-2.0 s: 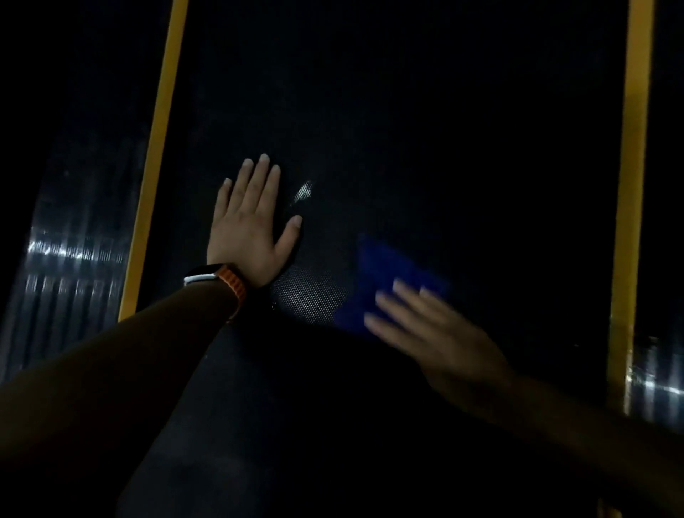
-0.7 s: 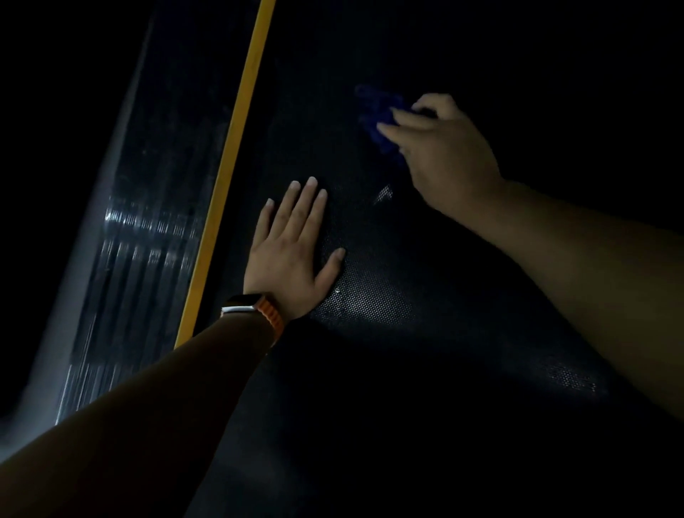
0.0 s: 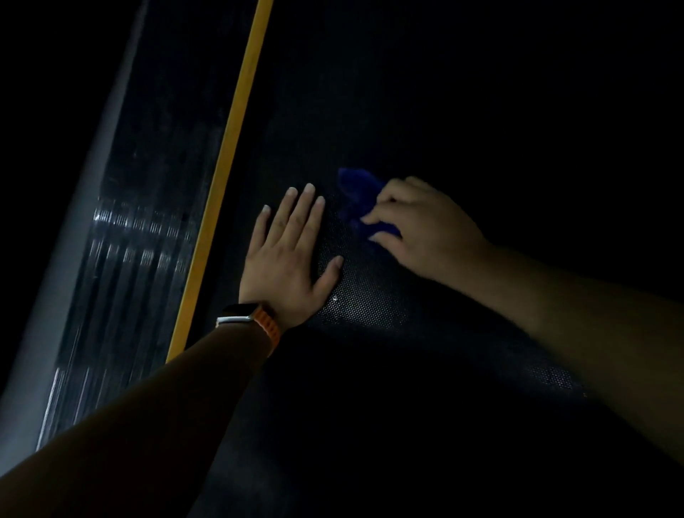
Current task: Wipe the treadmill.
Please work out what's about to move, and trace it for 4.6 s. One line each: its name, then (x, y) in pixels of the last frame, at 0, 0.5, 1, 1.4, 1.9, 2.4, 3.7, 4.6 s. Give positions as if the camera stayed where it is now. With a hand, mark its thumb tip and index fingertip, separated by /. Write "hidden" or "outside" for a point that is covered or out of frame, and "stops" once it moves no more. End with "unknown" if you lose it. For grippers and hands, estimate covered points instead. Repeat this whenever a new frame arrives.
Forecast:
blue cleaning cloth: (363, 198) (383, 144) (380, 187) (388, 149) (394, 133) (385, 153) (347, 149) (299, 232)
left hand: (336, 252)/(312, 196) (336, 251)/(314, 196) (335, 252)/(312, 195) (334, 250)/(313, 196) (327, 246)/(314, 196) (301, 247)/(293, 199) (286, 251)/(277, 200) (221, 242)/(216, 183)
right hand: (372, 245)/(367, 228) (394, 171)/(397, 160) (383, 235)/(379, 222) (385, 189)/(386, 174) (397, 191)/(379, 148) (375, 217)/(366, 170) (362, 203)/(340, 163) (337, 249)/(294, 227)

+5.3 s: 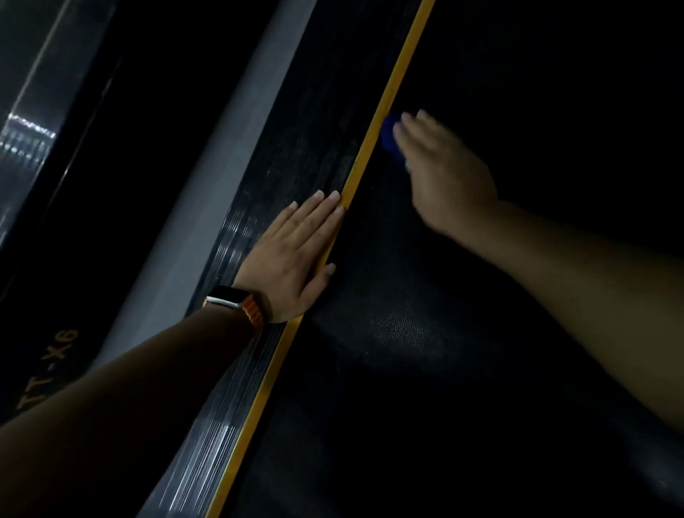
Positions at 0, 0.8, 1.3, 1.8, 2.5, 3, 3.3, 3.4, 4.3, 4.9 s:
blue cleaning cloth: (392, 137) (414, 127) (407, 138) (400, 123) (392, 145) (379, 181) (366, 258) (367, 246) (362, 261) (350, 336)
right hand: (420, 171)/(404, 126) (445, 103)/(419, 77) (411, 159)/(408, 143) (400, 135)/(408, 129) (380, 178)/(390, 169) (377, 204)/(383, 197) (360, 307)/(356, 275) (378, 284)/(363, 251) (364, 296)/(368, 264) (365, 370)/(355, 339)

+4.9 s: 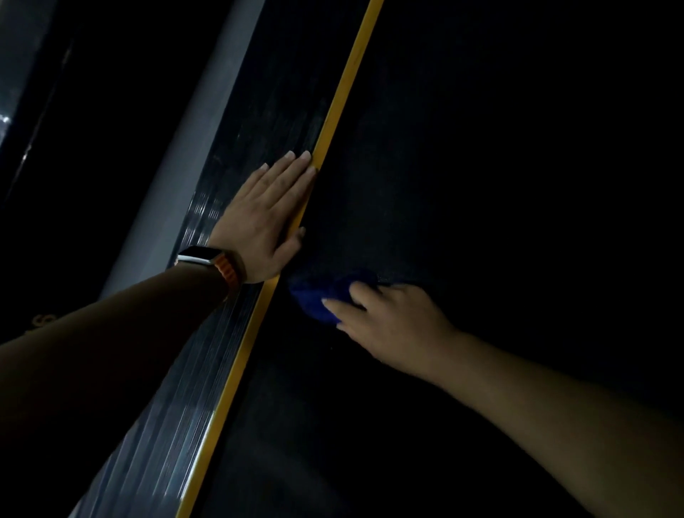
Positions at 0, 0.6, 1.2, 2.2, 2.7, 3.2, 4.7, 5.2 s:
blue cleaning cloth: (326, 296) (403, 197) (447, 226) (478, 327) (515, 350) (549, 365) (623, 378) (654, 448)
left hand: (304, 227)/(308, 164) (306, 225)/(310, 163) (358, 277)/(366, 216) (408, 293)/(399, 230) (476, 323)/(462, 255) (476, 323)/(463, 253) (545, 337)/(528, 263) (547, 337)/(531, 264)
right hand: (341, 327)/(331, 299) (419, 220)/(416, 196) (451, 273)/(456, 238) (490, 360)/(490, 326) (526, 387)/(517, 350) (563, 396)/(555, 362) (644, 421)/(638, 381) outside/(650, 456)

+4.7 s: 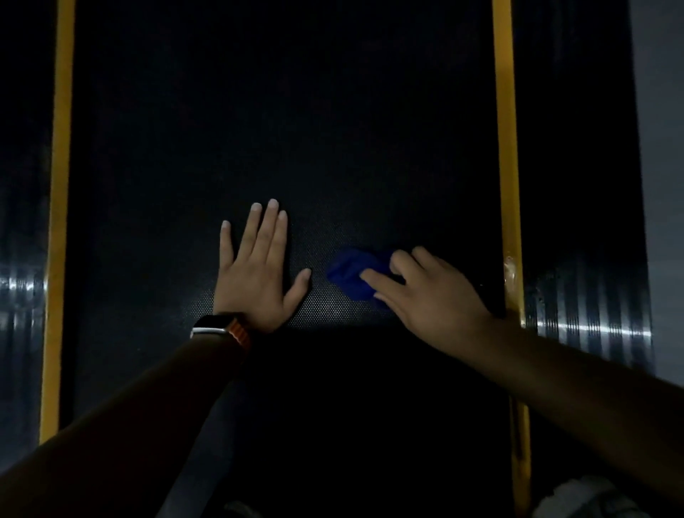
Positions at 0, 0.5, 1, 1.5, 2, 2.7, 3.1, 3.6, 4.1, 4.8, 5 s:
blue cleaning cloth: (360, 272) (396, 314) (421, 302) (438, 229) (390, 184) (404, 302) outside hidden outside (386, 448) (388, 443)
left hand: (306, 264)/(275, 212) (305, 264)/(276, 212) (305, 264)/(275, 211) (305, 265)/(276, 212) (305, 265)/(277, 214) (236, 377)/(214, 250) unknown
right hand: (384, 298)/(368, 270) (419, 340)/(396, 321) (450, 334)/(430, 304) (474, 263)/(448, 226) (407, 198)/(404, 182) (435, 334)/(428, 268) outside/(534, 396) unknown

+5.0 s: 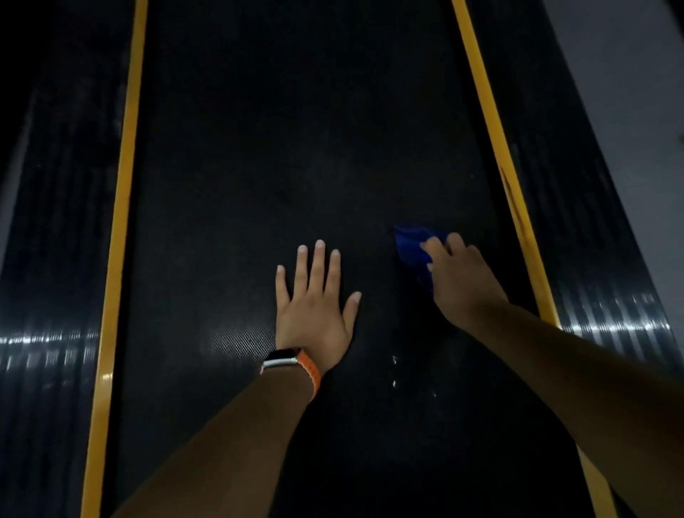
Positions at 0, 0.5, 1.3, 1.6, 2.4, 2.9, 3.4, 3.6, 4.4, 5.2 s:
blue cleaning cloth: (417, 250) (374, 234) (363, 166) (361, 200) (330, 192) (364, 117) (365, 159) (340, 115) (308, 175) (337, 245)
left hand: (354, 290)/(331, 253) (355, 288)/(331, 250) (358, 290)/(333, 246) (358, 287)/(333, 244) (357, 281)/(333, 239) (356, 280)/(330, 238) (363, 306)/(334, 257) stops
right hand: (434, 265)/(429, 242) (378, 245)/(376, 227) (377, 176)/(367, 162) (373, 207)/(361, 195) (343, 198)/(336, 187) (374, 137)/(373, 120) (379, 170)/(372, 159) (340, 133)/(341, 124) (328, 187)/(315, 179) (357, 255)/(337, 244)

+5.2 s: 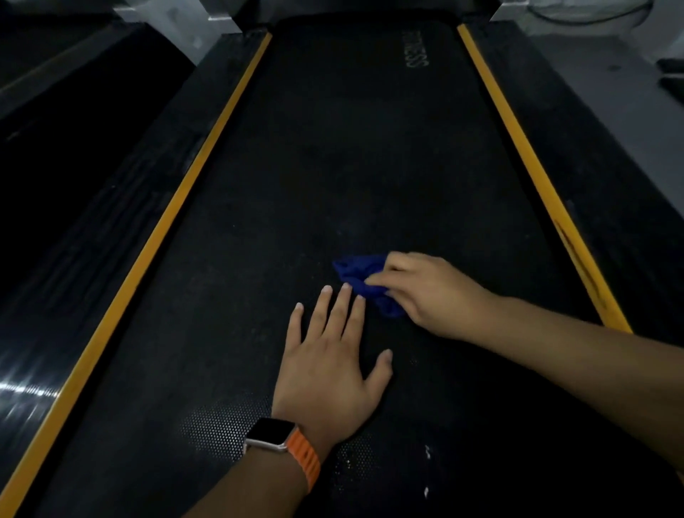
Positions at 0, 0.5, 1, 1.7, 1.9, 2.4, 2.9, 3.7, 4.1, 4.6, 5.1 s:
blue cleaning cloth: (366, 279) (393, 287) (441, 222) (453, 237) (485, 246) (529, 256) (490, 269) (456, 281) (478, 242) (449, 190) (434, 229)
right hand: (387, 293)/(365, 280) (421, 294)/(395, 280) (457, 239)/(442, 226) (461, 261)/(455, 245) (509, 272)/(498, 253) (544, 290)/(547, 270) (510, 297)/(498, 271) (492, 286)/(459, 272) (517, 259)/(487, 248) (456, 210)/(449, 188) (439, 258)/(434, 233)

